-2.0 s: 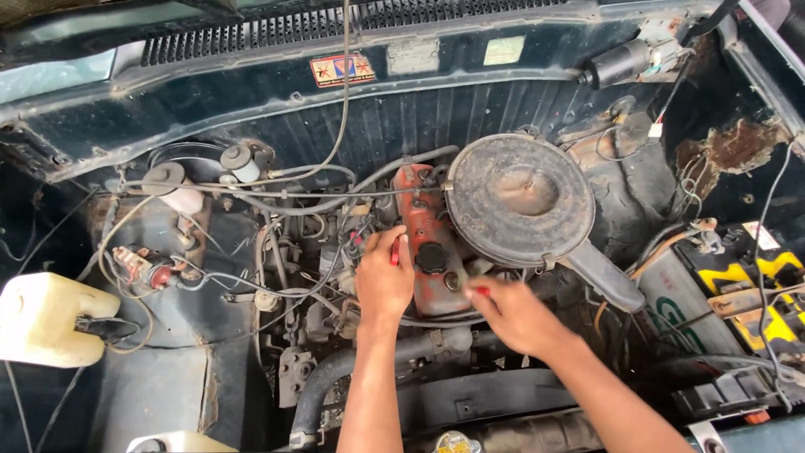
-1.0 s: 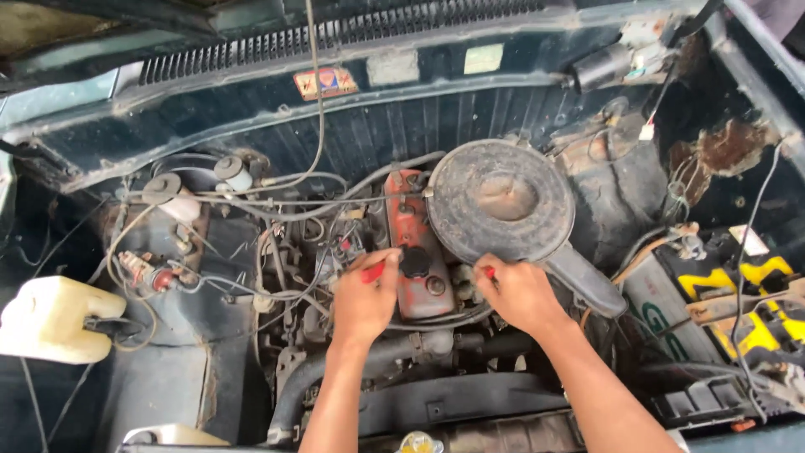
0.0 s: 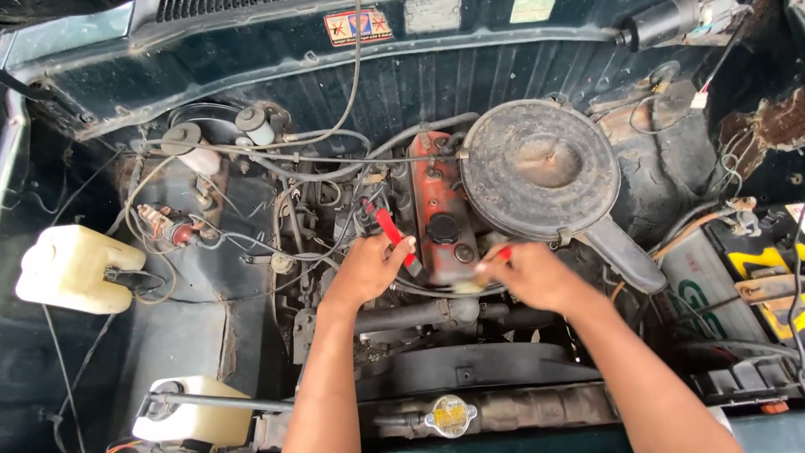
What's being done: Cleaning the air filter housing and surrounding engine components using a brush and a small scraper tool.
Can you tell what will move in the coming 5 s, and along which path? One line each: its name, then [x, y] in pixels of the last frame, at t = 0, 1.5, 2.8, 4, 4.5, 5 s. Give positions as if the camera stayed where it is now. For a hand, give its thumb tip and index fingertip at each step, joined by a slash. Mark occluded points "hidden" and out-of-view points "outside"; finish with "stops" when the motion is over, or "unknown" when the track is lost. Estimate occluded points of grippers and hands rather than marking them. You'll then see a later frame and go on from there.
flat red-handled scraper brush with dark tip: [396, 239] [415, 251] [337, 223] [354, 238] [358, 246] [380, 235]
round pale-bristled brush with red-tipped wooden handle: [485, 271] [497, 252] [427, 262] [437, 271] [460, 251] [475, 246]
left hand: [407, 243]/[402, 261] [427, 246]/[430, 249] [344, 224]/[346, 231] [376, 237]/[368, 260] [378, 241]/[372, 265] [393, 239]/[388, 248]
right hand: [484, 278]/[487, 287] [494, 241]/[502, 251] [443, 285]/[425, 267] [430, 277]/[438, 289] [459, 247]/[458, 241] [476, 236]/[468, 247]

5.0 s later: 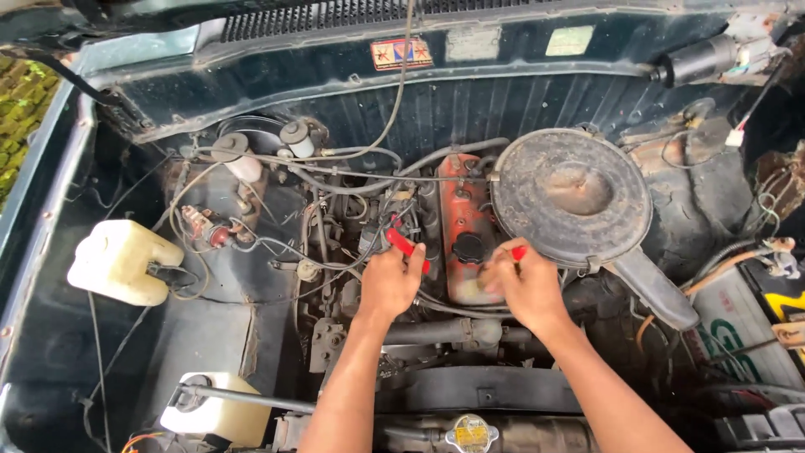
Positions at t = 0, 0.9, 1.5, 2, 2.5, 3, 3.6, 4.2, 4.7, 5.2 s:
flat red-handled scraper brush with dark tip: [406, 248] [441, 265] [440, 271] [431, 264] [424, 252] [431, 263] [420, 257] stops
round pale-bristled brush with red-tipped wooden handle: [501, 266] [501, 278] [511, 270] [499, 276] [506, 249] [496, 264] [476, 259] [482, 261] [494, 256] [505, 254]
left hand: [419, 252]/[414, 261] [445, 265]/[448, 269] [442, 277]/[444, 276] [443, 264]/[439, 273] [433, 254]/[436, 252] [444, 263]/[449, 257] [433, 254]/[437, 252] stops
right hand: [503, 255]/[494, 265] [508, 265]/[505, 277] [507, 255]/[505, 271] [498, 269]/[500, 272] [508, 237]/[500, 244] [489, 252]/[490, 262] [474, 269]/[471, 271] [486, 256]/[481, 259] [496, 249]/[491, 255] [501, 247]/[500, 256]

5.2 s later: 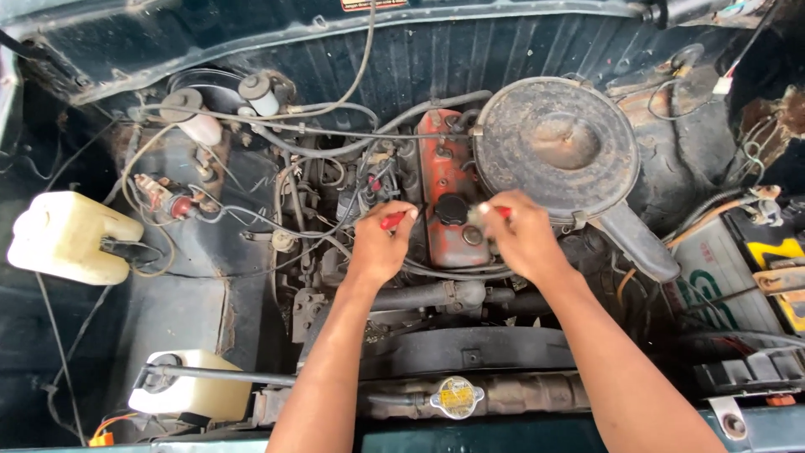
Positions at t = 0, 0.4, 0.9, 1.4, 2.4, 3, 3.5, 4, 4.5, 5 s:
flat red-handled scraper brush with dark tip: [398, 218] [395, 219] [399, 222] [404, 224] [419, 249] [432, 240] [437, 255] [442, 259] [421, 238] [419, 231]
round pale-bristled brush with red-tipped wooden handle: [489, 214] [463, 249] [490, 227] [494, 218] [479, 228] [506, 217] [492, 222] [495, 216] [483, 231] [489, 241]
left hand: [411, 213]/[415, 212] [409, 213]/[413, 213] [411, 217]/[416, 216] [415, 222]/[420, 220] [440, 255]/[443, 254] [451, 239]/[460, 233] [455, 255]/[461, 251] [457, 262]/[470, 260] [442, 240]/[449, 233] [434, 228]/[440, 225]
right hand: [485, 206]/[484, 216] [461, 252]/[454, 256] [491, 240]/[485, 243] [492, 218]/[488, 225] [474, 223]/[473, 231] [512, 201]/[509, 214] [492, 209]/[493, 217] [492, 213]/[493, 202] [484, 228]/[475, 225] [484, 249]/[481, 248]

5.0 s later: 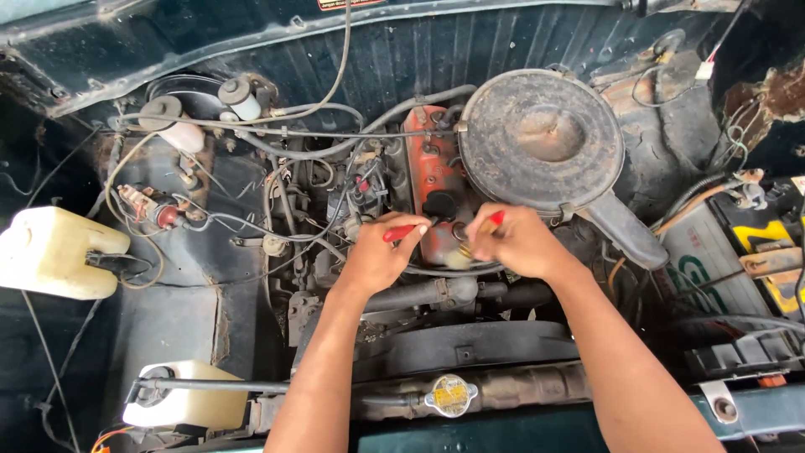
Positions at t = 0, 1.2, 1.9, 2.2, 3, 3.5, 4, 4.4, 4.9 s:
flat red-handled scraper brush with dark tip: [407, 230] [373, 216] [391, 223] [391, 223] [399, 223] [401, 225] [407, 230] stops
round pale-bristled brush with red-tipped wooden handle: [478, 238] [507, 230] [474, 245] [494, 226] [470, 219] [464, 228] [466, 213] [464, 231] [455, 238]
left hand: [422, 226]/[429, 224] [392, 204]/[400, 201] [410, 214]/[417, 211] [409, 215]/[415, 212] [415, 214]/[423, 211] [419, 216]/[426, 214] [422, 223]/[431, 224] stops
right hand: [474, 246]/[470, 245] [499, 241]/[506, 246] [465, 253]/[455, 255] [493, 237]/[497, 234] [468, 205]/[466, 207] [467, 230]/[466, 228] [460, 218]/[461, 221] [456, 233]/[459, 239] [444, 251]/[458, 250]

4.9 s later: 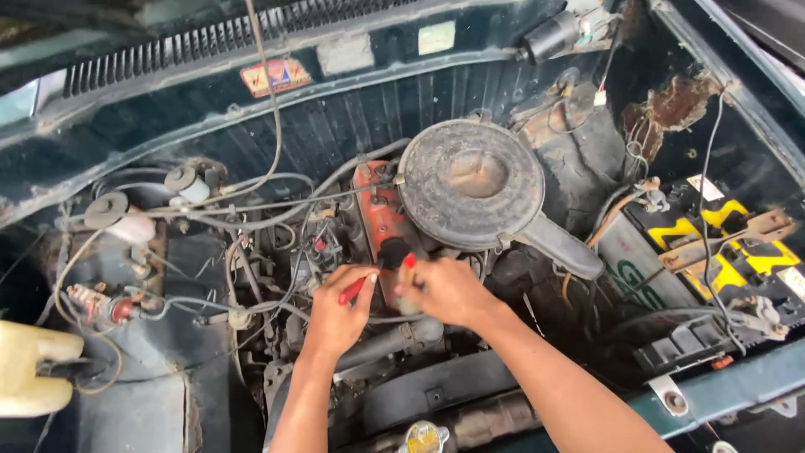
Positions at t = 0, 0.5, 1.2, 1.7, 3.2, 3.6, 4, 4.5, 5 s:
round pale-bristled brush with red-tipped wooden handle: [407, 282] [429, 267] [425, 284] [416, 296] [418, 276] [417, 268] [435, 251] [520, 210] [482, 220]
left hand: [370, 276]/[379, 274] [384, 289]/[392, 290] [379, 293]/[386, 299] [377, 282]/[387, 283] [374, 279]/[380, 273] [370, 274]/[376, 265] [386, 282]/[392, 276] stops
right hand: [398, 296]/[413, 292] [430, 278]/[436, 273] [427, 290]/[430, 284] [413, 305]/[412, 307] [416, 279]/[415, 283] [406, 276]/[399, 267] [426, 249]/[423, 249] [514, 207]/[510, 210] [476, 224]/[470, 221]

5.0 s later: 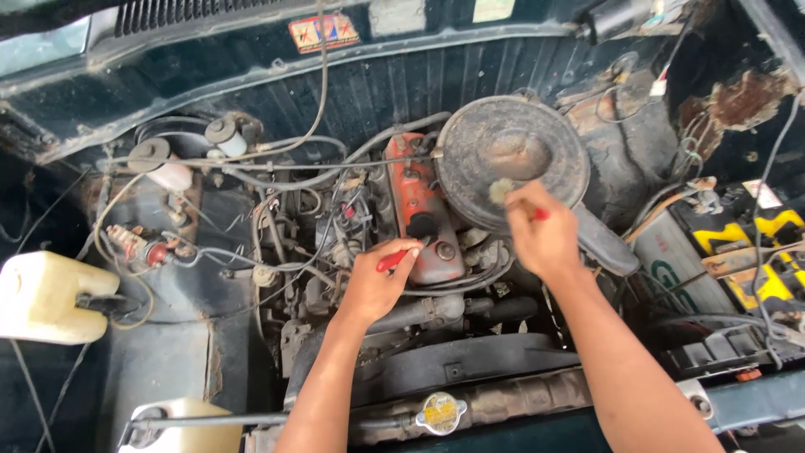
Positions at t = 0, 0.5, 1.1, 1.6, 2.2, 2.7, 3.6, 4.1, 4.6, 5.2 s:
round pale-bristled brush with red-tipped wooden handle: [519, 203] [489, 226] [491, 234] [503, 213] [492, 214] [490, 205] [533, 188] [544, 181] [492, 197] [517, 186]
right hand: [513, 206]/[507, 202] [486, 228]/[479, 229] [479, 232]/[491, 247] [489, 213]/[484, 215] [486, 212]/[478, 220] [481, 201]/[475, 203] [526, 198]/[530, 190] [535, 182]/[539, 172] [491, 205]/[484, 199] [515, 190]/[504, 189]

